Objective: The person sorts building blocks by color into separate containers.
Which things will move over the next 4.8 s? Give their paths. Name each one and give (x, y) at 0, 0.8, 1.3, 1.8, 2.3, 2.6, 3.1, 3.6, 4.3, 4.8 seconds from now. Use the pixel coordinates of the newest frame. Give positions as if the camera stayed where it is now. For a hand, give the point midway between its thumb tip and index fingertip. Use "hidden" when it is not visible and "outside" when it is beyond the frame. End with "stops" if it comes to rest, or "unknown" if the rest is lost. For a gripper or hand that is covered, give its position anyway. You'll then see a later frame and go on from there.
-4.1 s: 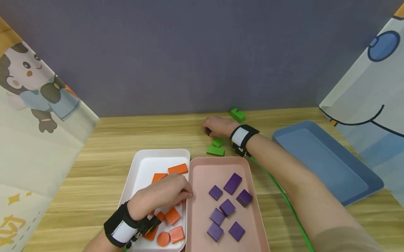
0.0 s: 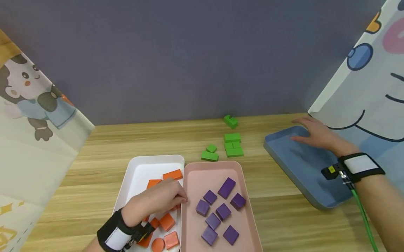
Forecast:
blue tray: (309, 167) (304, 173) (294, 188) (276, 194) (275, 194) (274, 195) (274, 199) stops
pink tray: (220, 211) (210, 209) (208, 208) (205, 206) stops
white tray: (149, 204) (142, 202) (140, 200) (138, 198) stops
left hand: (185, 205) (178, 203) (176, 201) (175, 200) (174, 198) (174, 199) (184, 184) (207, 127) (226, 141) (220, 150)
right hand: (294, 130) (320, 163) (309, 178) (290, 178) (289, 178) (287, 178) (288, 181) stops

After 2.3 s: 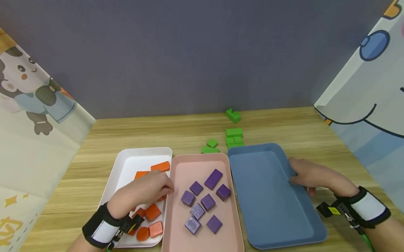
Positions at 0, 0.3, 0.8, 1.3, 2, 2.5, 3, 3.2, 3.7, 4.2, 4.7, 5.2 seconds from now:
small green square block: (213, 143) (213, 143) (213, 143) (213, 143) (214, 144) (216, 144) (210, 138) (216, 143) (254, 205) (254, 229) (257, 237) (258, 238)
left hand: (171, 195) (171, 195) (181, 181) (205, 123) (226, 137) (220, 145) (215, 140) (224, 148) (258, 206) (257, 235) (258, 240) (264, 243)

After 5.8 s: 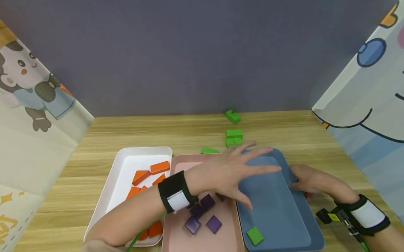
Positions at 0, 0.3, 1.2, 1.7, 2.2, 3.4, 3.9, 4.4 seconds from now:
flat green rectangular block: (210, 150) hidden hidden hidden hidden (257, 214) hidden hidden
left hand: (268, 189) (244, 149) (223, 149) (217, 145) (235, 150) (258, 218) (262, 225) (265, 229)

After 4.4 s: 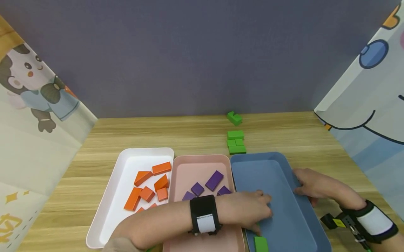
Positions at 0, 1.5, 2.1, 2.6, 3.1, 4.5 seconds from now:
thick green rectangular block: (235, 134) (239, 137) (233, 134) (239, 133) (262, 148) (272, 217)
left hand: (267, 231) (244, 137) (242, 134) (246, 133) (266, 148) (281, 223)

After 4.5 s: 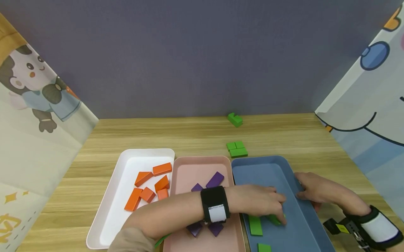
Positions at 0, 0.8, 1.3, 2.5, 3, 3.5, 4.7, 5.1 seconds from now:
small green square block: (231, 146) (231, 146) hidden (226, 147) (222, 145) (236, 146) (251, 192) (248, 196)
left hand: (282, 225) (284, 228) (274, 165) (231, 151) (227, 146) (240, 150) (253, 197) (250, 197)

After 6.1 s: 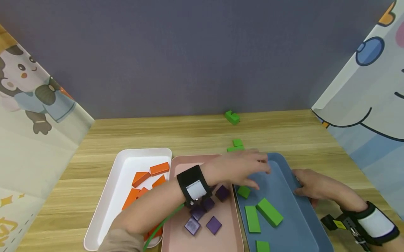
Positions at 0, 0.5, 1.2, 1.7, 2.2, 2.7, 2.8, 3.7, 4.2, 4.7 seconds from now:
small green square block: (237, 142) (237, 142) (238, 143) (234, 141) (230, 139) (253, 149) (261, 156) (269, 191) (265, 195) (265, 195)
left hand: (267, 183) (258, 137) (244, 147) (230, 145) (238, 144) (260, 154) (266, 161) (274, 195) (268, 196) (268, 197)

